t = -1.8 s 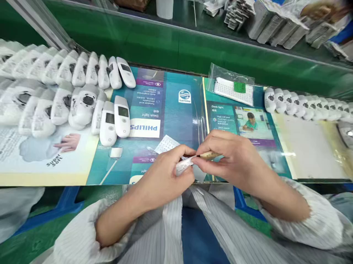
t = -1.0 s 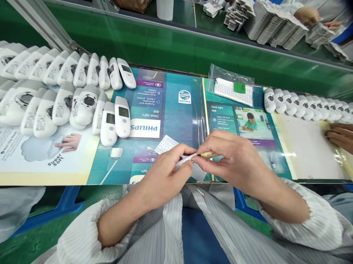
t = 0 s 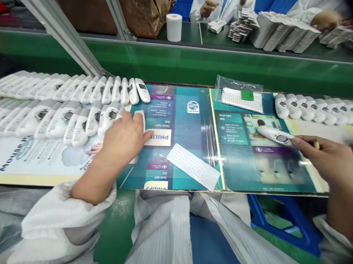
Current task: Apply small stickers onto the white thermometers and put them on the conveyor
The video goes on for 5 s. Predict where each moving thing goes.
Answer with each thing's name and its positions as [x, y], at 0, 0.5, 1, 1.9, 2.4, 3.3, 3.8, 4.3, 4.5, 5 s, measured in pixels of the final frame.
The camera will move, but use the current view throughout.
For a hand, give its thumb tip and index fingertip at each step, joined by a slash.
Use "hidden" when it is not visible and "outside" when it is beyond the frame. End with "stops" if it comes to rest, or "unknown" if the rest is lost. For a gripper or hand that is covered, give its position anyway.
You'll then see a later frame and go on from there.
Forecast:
white thermometer: [250, 146] [279, 132] [279, 132] hidden hidden hidden hidden hidden hidden hidden
white thermometer: [139, 125] [200, 151] [188, 146] [198, 162] [197, 167] [199, 163] [218, 167] [275, 135] [275, 125] hidden
white thermometer: [128, 134] [128, 134] [128, 134] [128, 134] [128, 134] [128, 134] [128, 134] [136, 124] [189, 142] [186, 143]
wooden-handled sticker tool: [232, 164] [231, 167] [219, 159] [224, 155] [220, 159] [219, 160] [253, 166] [306, 140] [271, 139] [214, 151]
left hand: [154, 128]/[147, 124] [199, 153]/[196, 140] [190, 147]/[183, 134] [200, 164]/[210, 154] [202, 168]/[215, 160] [201, 163]/[216, 159] [213, 170]/[222, 161] [134, 133]/[137, 124] [185, 145]/[185, 133] [188, 145]/[180, 136]

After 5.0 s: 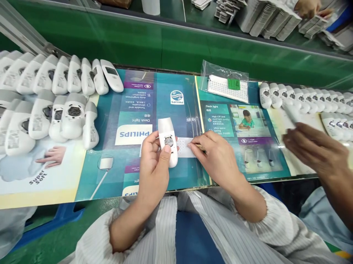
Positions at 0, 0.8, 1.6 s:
white thermometer: [168, 142] [175, 143] [177, 167]
wooden-handled sticker tool: [200, 147] [218, 147] [204, 155]
left hand: [171, 144]/[162, 133] [177, 149]/[177, 133] [184, 167]/[194, 162]
right hand: [191, 144]/[192, 146] [197, 147]/[203, 151] [187, 159]/[192, 161]

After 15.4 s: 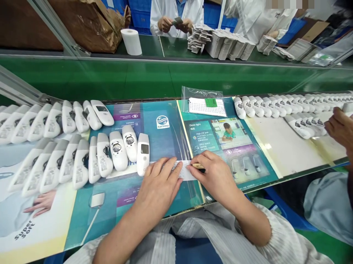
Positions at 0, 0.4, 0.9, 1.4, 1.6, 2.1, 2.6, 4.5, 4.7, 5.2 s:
white thermometer: [143, 154] [143, 154] [144, 143] [164, 157] [163, 158] [164, 159] [165, 160] hidden [259, 129] hidden
white thermometer: [130, 142] [130, 142] [130, 142] [130, 142] [130, 142] [130, 142] [130, 142] [143, 121] [164, 149] [165, 153]
wooden-handled sticker tool: [197, 166] [203, 163] [204, 147] [188, 146] [185, 147] [185, 147] [183, 148] hidden [214, 159] [192, 158]
left hand: [178, 176]/[181, 164] [175, 175]/[179, 163] [136, 152]/[143, 134] [168, 161]/[179, 151] [167, 161]/[180, 148] [167, 163]/[181, 149] [165, 165]/[181, 150] [154, 133]/[150, 127] [170, 149]/[165, 141] [170, 157]/[167, 148]
right hand: [190, 165]/[192, 167] [192, 162]/[195, 165] [190, 147]/[194, 152] [176, 149]/[178, 151] [173, 149]/[175, 152] [173, 151]/[176, 153] [173, 152]/[175, 151] [246, 129]/[239, 131] [205, 155]/[202, 156] [184, 157]/[184, 159]

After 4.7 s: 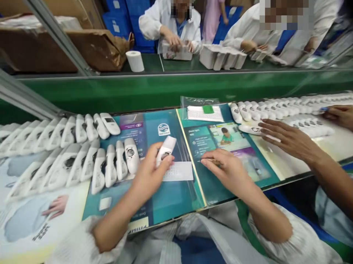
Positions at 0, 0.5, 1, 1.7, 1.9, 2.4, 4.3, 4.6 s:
white thermometer: [165, 152] [165, 156] [163, 153] [157, 167] [157, 166] [158, 166] hidden hidden
white sticker sheet: [176, 172] [176, 172] [176, 172] [176, 172] [176, 172] [176, 172] [185, 167] [183, 166]
wooden-handled sticker tool: [212, 161] [192, 161] [198, 156] [180, 155] [181, 155] [181, 155] hidden [224, 139]
left hand: [170, 152]/[166, 145] [171, 159]/[168, 152] [169, 159]/[170, 151] [168, 166]/[170, 162] [168, 166]/[171, 161] [169, 166]/[171, 161] [180, 172]/[179, 159] [132, 148]/[123, 150]
right hand: [204, 157]/[201, 158] [185, 160]/[185, 162] [184, 158]/[186, 160] [169, 160]/[171, 162] stops

